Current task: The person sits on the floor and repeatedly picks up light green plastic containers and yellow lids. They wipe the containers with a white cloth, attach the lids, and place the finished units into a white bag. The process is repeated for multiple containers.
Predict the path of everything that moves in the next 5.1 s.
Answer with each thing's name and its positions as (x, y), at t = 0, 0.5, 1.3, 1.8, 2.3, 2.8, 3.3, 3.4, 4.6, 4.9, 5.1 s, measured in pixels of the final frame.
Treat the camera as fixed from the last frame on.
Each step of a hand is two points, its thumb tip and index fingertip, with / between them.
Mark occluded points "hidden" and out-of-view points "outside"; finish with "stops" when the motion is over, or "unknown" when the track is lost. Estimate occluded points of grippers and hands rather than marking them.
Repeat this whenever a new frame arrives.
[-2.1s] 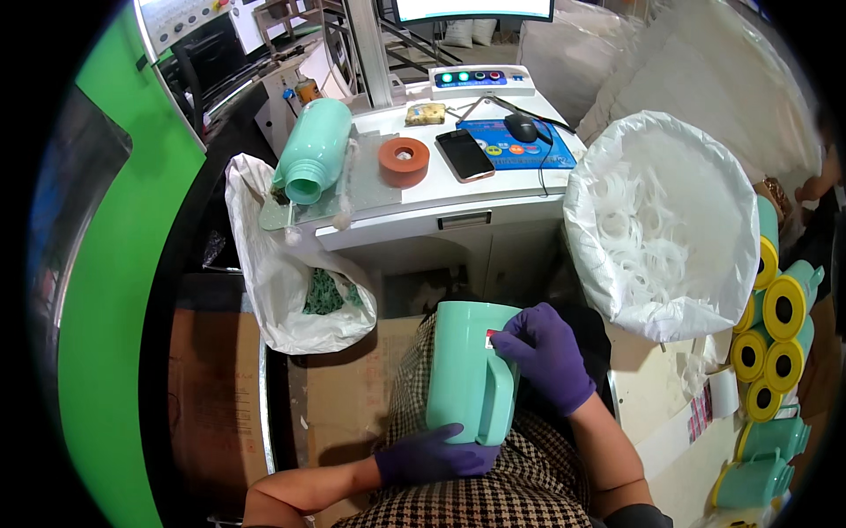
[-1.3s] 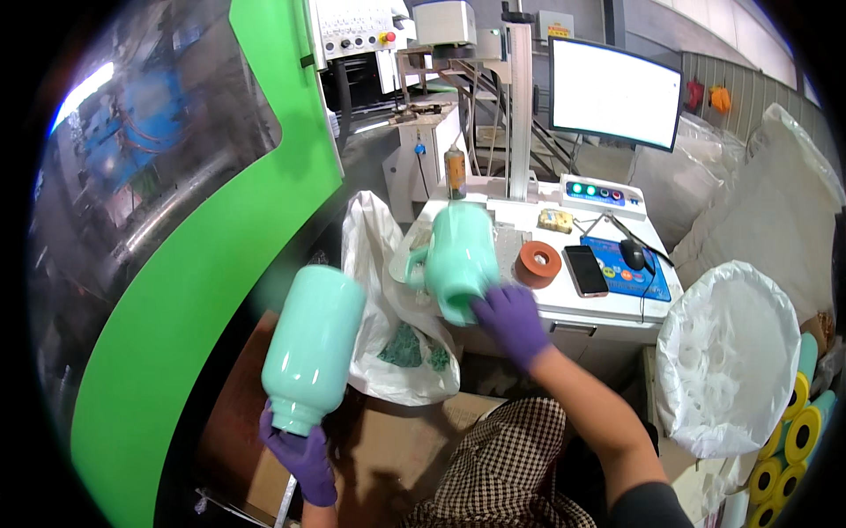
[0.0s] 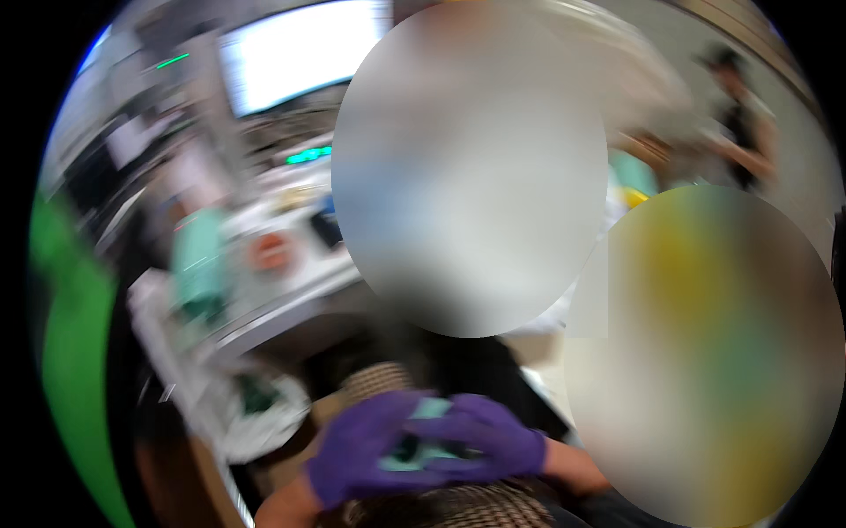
light green plastic jug: (423, 436) (419, 411) (431, 416) (351, 432) (365, 437) (384, 451) (379, 461) (370, 458) (343, 460) (347, 465) (355, 475)
yellow ring lid: hidden hidden (698, 401) (443, 381) (472, 400) (491, 421) (455, 415) (444, 418) (434, 409) (440, 411) (455, 427)
left hand: (433, 477)/(418, 406) (321, 392)/(317, 369) (315, 413)/(333, 403) (309, 455)/(306, 443) (283, 453)/(293, 440) (297, 457)/(300, 437) (323, 513)/(298, 480) (323, 507)/(302, 473) (299, 486)/(276, 475) (282, 503)/(279, 481) (275, 515)/(269, 500)
right hand: (436, 473)/(422, 433) (732, 456)/(736, 452) (690, 432)/(712, 417) (474, 423)/(458, 366) (510, 405)/(480, 371) (563, 347)/(509, 308) (451, 398)/(431, 388) (444, 406)/(429, 394) (454, 453)/(443, 405) (466, 436)/(447, 395) (508, 401)/(451, 377)

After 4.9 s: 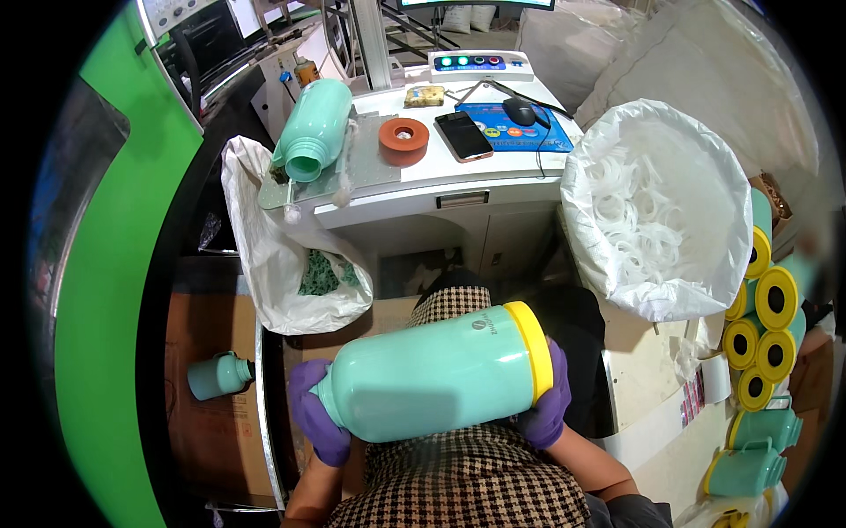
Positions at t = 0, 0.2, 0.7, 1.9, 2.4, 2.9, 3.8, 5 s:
light green plastic jug: (427, 376) (423, 395) (487, 409) (786, 410) (800, 352) hidden hidden hidden
yellow ring lid: (531, 352) (539, 378) (588, 401) (739, 475) (778, 390) hidden hidden hidden
light green plastic jug: (219, 376) (219, 376) (219, 376) (219, 376) (219, 376) (219, 376) (207, 389) (362, 330)
left hand: (317, 394)/(324, 369) (304, 406)/(305, 388) (338, 410)/(325, 387) (531, 337)/(542, 306) (404, 346)/(412, 334) (270, 393)/(265, 387) (224, 392)/(219, 385) (453, 371)/(462, 340)
right hand: (543, 389)/(540, 340) (598, 369)/(550, 324) (651, 344)/(626, 283) (745, 467)/(761, 465) (774, 398)/(800, 383) unknown

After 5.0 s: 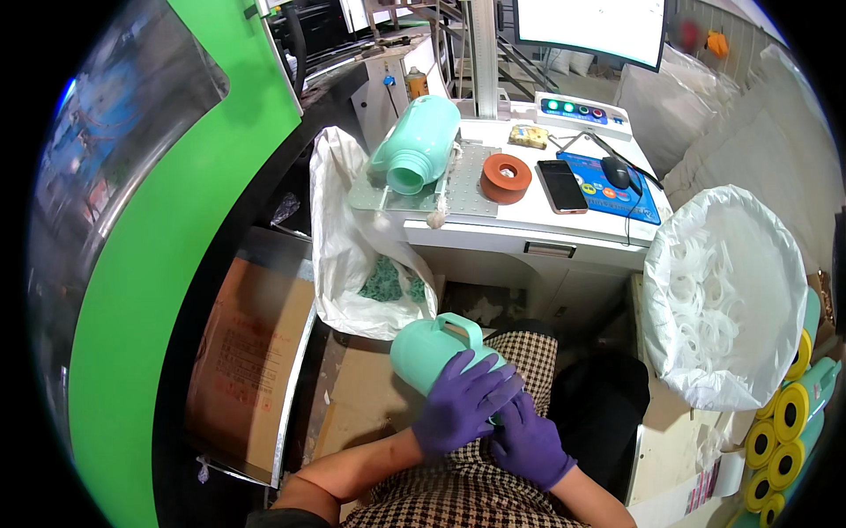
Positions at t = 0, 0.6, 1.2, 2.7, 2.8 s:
light green plastic jug: (443, 359) (401, 400) (413, 389) (436, 364) (435, 364)
left hand: (502, 413)/(521, 386) (440, 415)/(404, 369) (425, 419)/(398, 376) (468, 400)/(452, 348) (470, 401)/(455, 350)
right hand: (492, 435)/(500, 404) (575, 445)/(566, 422) (556, 370)/(559, 347) (487, 416)/(476, 402) (471, 416)/(459, 404)

